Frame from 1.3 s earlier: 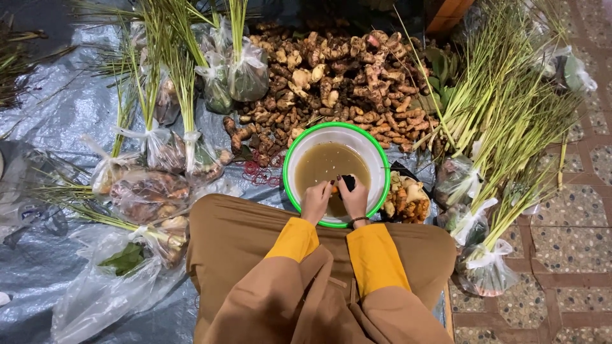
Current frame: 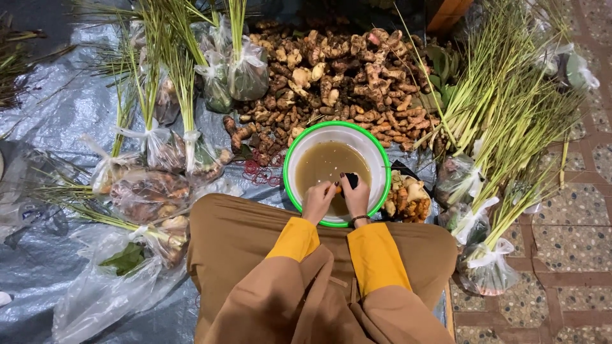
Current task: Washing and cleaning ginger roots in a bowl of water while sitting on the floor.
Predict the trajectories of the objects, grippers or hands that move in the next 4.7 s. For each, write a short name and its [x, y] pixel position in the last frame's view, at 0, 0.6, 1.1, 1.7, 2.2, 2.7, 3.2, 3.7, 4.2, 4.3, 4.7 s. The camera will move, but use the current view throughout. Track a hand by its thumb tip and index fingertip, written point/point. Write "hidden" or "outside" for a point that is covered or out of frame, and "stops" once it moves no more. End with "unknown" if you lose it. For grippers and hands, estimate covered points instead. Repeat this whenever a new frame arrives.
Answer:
black scrubbing pad: [351, 180] [355, 179] [350, 180] [345, 181] [340, 183] [348, 179] [351, 179] [348, 178] [354, 179] [355, 178] [418, 181]
small orange root: [337, 188] [335, 187] [334, 181] [331, 181] [330, 183] [337, 182] [340, 177] [334, 178] [341, 180] [341, 179] [396, 186]
left hand: [336, 185]/[330, 197] [340, 189]/[338, 186] [336, 185]/[331, 181] [329, 180]/[331, 175] [327, 181]/[329, 179] [338, 189]/[335, 176] [333, 184]/[334, 172] [334, 186]/[337, 176] [334, 186]/[341, 176] [332, 185]/[336, 171] [336, 192]/[336, 187]
right hand: [341, 175]/[344, 186] [346, 172]/[348, 186] [360, 169]/[349, 171] [354, 170]/[344, 170] [328, 188]/[330, 171] [338, 180]/[341, 170] [353, 166]/[346, 169] [338, 179]/[340, 168] [350, 169]/[349, 171] [349, 170]/[350, 171] [405, 175]/[418, 175]

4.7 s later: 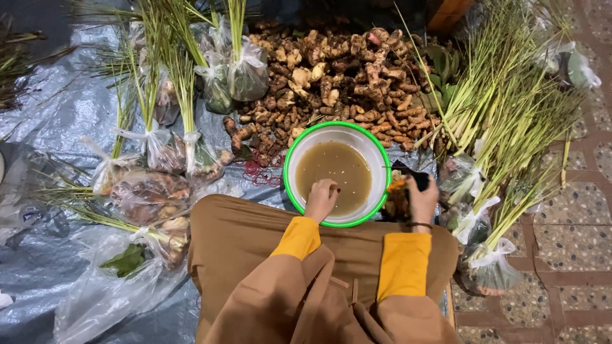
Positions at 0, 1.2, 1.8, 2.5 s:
black scrubbing pad: [419, 180] [444, 184] [355, 180] [356, 179]
small orange root: [397, 184] hidden [422, 201] [422, 201]
knobby brown-orange root: hidden [338, 195] [335, 197] [333, 179]
left hand: [337, 191]/[337, 186] [336, 204]/[338, 193] [334, 206]/[333, 184] [336, 188]/[330, 181]
right hand: [406, 174]/[420, 174] [435, 182]/[445, 176] [351, 181]/[351, 171] [348, 179]/[352, 173]

